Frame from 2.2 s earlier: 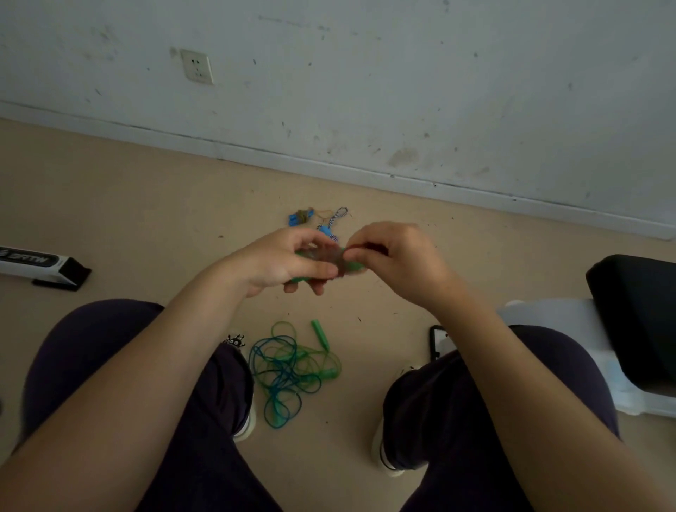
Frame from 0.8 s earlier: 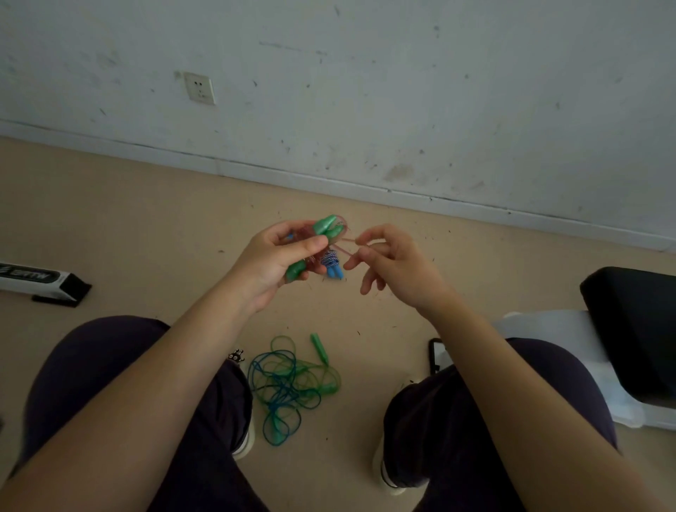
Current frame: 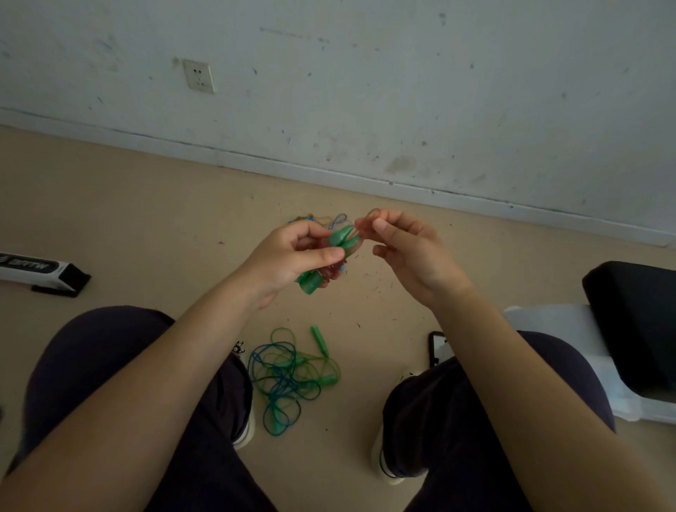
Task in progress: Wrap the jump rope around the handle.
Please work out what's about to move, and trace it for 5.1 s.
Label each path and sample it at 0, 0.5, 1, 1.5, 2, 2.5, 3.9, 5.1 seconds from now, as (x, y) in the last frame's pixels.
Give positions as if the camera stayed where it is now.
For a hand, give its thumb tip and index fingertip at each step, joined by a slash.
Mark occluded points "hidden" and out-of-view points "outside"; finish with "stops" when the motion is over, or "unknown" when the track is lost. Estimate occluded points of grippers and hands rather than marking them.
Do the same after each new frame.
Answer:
red jump rope with green handles: (330, 259) (330, 257) (330, 262) (328, 263) (329, 262) (330, 263) (323, 261) (321, 272)
left hand: (341, 254)/(337, 242) (341, 251)/(339, 238) (338, 254)/(345, 242) (341, 258)/(340, 244) (339, 259)/(337, 244) (341, 261)/(341, 246) (343, 259)/(333, 244) (348, 262)/(339, 262)
right hand: (373, 223)/(371, 222) (369, 230)/(366, 219) (366, 240)/(363, 230) (364, 239)/(357, 234) (365, 243)/(360, 233) (369, 245)/(359, 239) (348, 254)/(359, 243) (354, 227)/(364, 242)

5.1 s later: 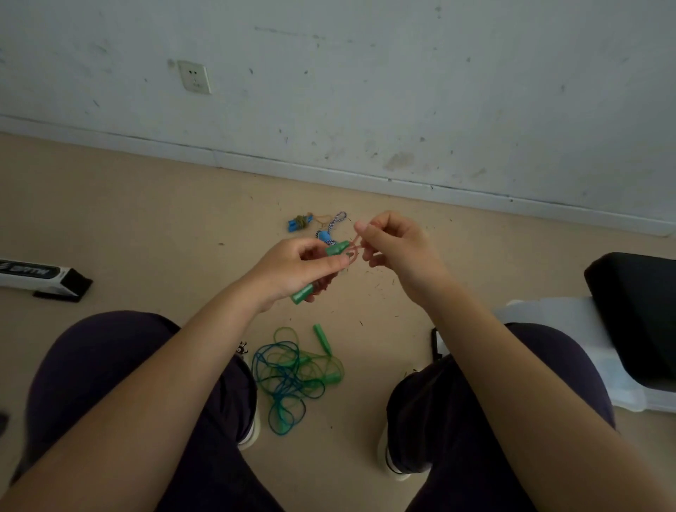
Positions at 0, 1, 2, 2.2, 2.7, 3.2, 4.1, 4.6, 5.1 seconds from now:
red jump rope with green handles: (322, 270) (315, 255) (287, 256) stops
blue jump rope with green handles: (281, 380) (281, 380) (281, 380) (281, 380) (291, 387) (320, 295) (352, 234) (349, 219) (347, 232)
green jump rope with green handles: (315, 364) (315, 364) (315, 364) (315, 364) (312, 369) (320, 303) (335, 363) (300, 329) (325, 328)
left hand: (349, 260)/(340, 261) (325, 246)/(317, 237) (308, 265)/(296, 260) (300, 308)/(289, 306) (303, 358)/(294, 360) (327, 270)/(320, 279) (332, 222)/(335, 228) (304, 236)/(307, 233) (319, 234)/(320, 228)
right hand: (354, 225)/(365, 239) (360, 214)/(372, 232) (333, 253)/(342, 255) (328, 298)/(336, 302) (306, 352)/(311, 357) (331, 285)/(331, 283) (388, 214)/(387, 215) (404, 220)/(402, 237) (391, 231)/(382, 242)

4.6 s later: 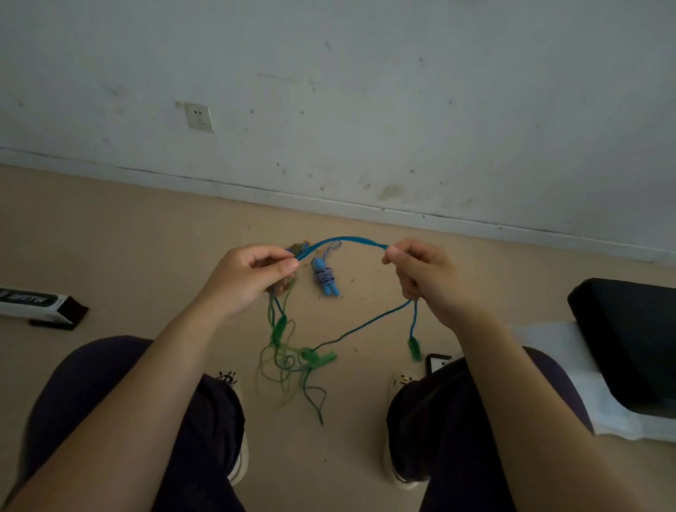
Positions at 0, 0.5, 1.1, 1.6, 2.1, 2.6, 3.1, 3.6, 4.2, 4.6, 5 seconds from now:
blue jump rope with green handles: (336, 248) (334, 261) (335, 277) (327, 285) (316, 293) (326, 295) (315, 276) (307, 267) (324, 300) (332, 296) (324, 282)
green jump rope with green handles: (289, 354) (314, 351) (309, 376) (294, 380) stops
left hand: (295, 264)/(297, 261) (309, 262)/(309, 257) (308, 265)/(309, 275) (337, 296)/(337, 295) (317, 258)/(319, 261) (334, 297)/(336, 283) (300, 268)/(306, 270) (281, 254)/(283, 260) (319, 299)/(320, 288) (337, 300)/(339, 291) (323, 271)/(334, 285)
right hand: (388, 249)/(387, 265) (376, 260)/(367, 270) (363, 266)/(365, 272) (360, 256)/(359, 259) (329, 305)/(330, 303) (346, 275)/(342, 271) (379, 264)/(368, 263) (382, 257)/(381, 268) (344, 300)/(344, 293) (340, 289)/(334, 289) (349, 272)/(343, 272)

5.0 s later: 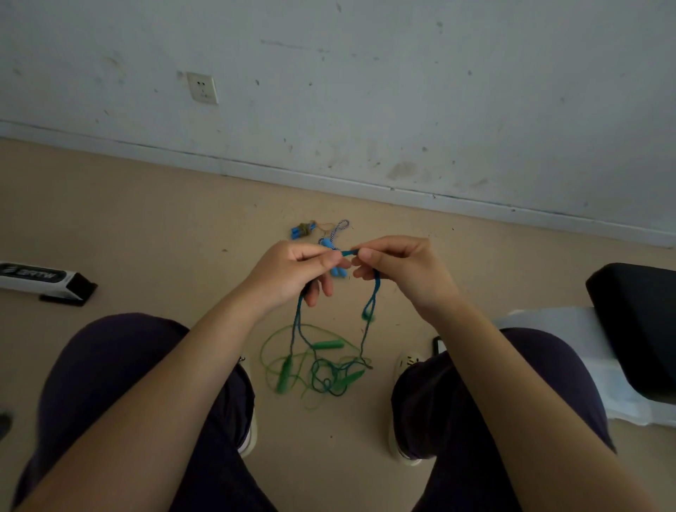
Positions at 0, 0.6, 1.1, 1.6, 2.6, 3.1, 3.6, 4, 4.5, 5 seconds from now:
blue jump rope with green handles: (338, 262) (332, 272) (331, 285) (308, 285) (331, 288) (322, 279) (316, 288) (319, 296) (319, 316) (329, 287)
left hand: (336, 251)/(347, 266) (328, 251)/(330, 268) (334, 256)/(343, 260) (311, 251)/(326, 241) (335, 263)/(334, 262) (336, 266)/(333, 284) (344, 296)/(336, 294) (336, 315)/(337, 302) (349, 325)/(353, 297) (343, 313)/(337, 308)
right hand: (363, 252)/(356, 252) (357, 260)/(358, 263) (350, 275)/(350, 263) (368, 270)/(355, 267) (356, 273)/(348, 253) (375, 246)/(368, 241) (358, 269)/(357, 271) (362, 266)/(362, 276) (342, 292)/(338, 288) (356, 265)/(355, 263)

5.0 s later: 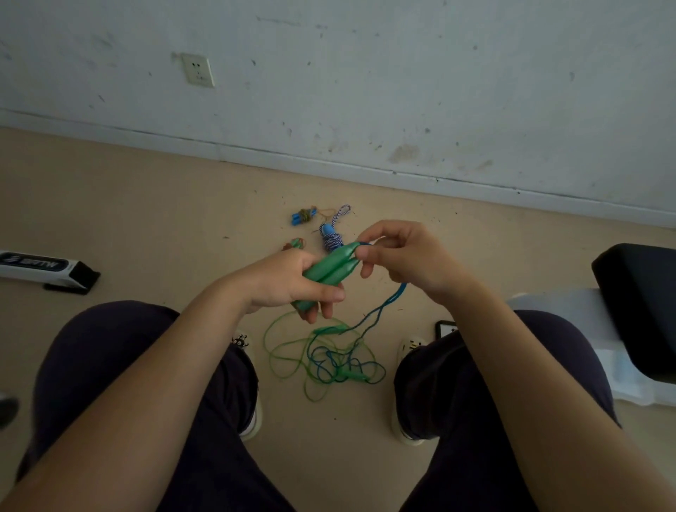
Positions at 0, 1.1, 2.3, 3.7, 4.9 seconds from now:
blue jump rope with green handles: (330, 270) (328, 236) (291, 213) (307, 231) (291, 232)
green jump rope with green handles: (313, 350) (313, 350) (313, 350) (319, 335) (338, 344)
left hand: (343, 296)/(338, 291) (357, 260)/(352, 257) (298, 233)/(279, 235) (323, 230)/(337, 237) (306, 223)/(307, 226)
right hand: (357, 248)/(356, 246) (343, 257)/(344, 272) (394, 225)/(390, 229) (352, 246)/(345, 242) (347, 259)/(347, 265)

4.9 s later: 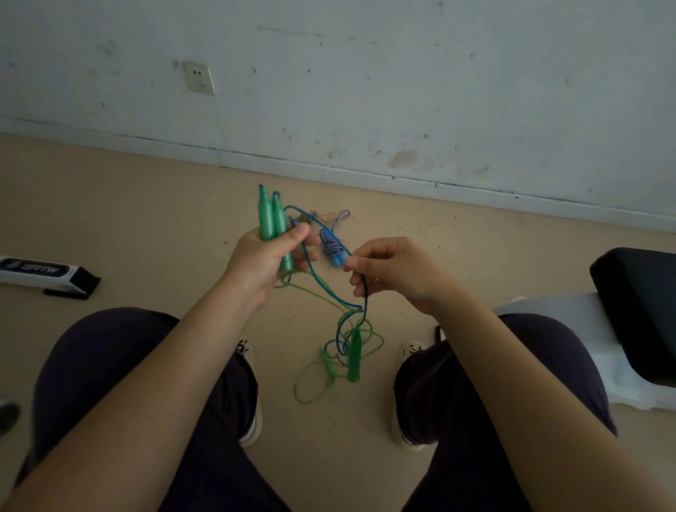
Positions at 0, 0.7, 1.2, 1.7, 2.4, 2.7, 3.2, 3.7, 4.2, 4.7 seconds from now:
blue jump rope with green handles: (292, 238) (315, 244) (327, 248) (336, 257) (324, 242) (297, 235) (325, 237) (319, 222) (324, 239) (335, 259)
green jump rope with green handles: (338, 348) (335, 355) (339, 356) (331, 362) (327, 348) (340, 348) (340, 320) (361, 301) (356, 328) (362, 345)
left hand: (307, 229)/(307, 231) (340, 255)/(336, 256) (349, 266)/(353, 257) (355, 275)/(358, 267) (340, 261)/(344, 264) (315, 223)/(324, 225) (341, 260)/(344, 254) (304, 232)/(304, 240) (330, 256)/(332, 248) (352, 273)/(349, 276)
right hand: (347, 263)/(347, 269) (337, 278)/(332, 266) (364, 231)/(360, 230) (373, 227)/(372, 230) (370, 227)/(365, 228) (334, 292)/(330, 288) (363, 235)/(362, 239) (401, 218)/(407, 222) (361, 237)/(361, 240) (373, 225)/(373, 230)

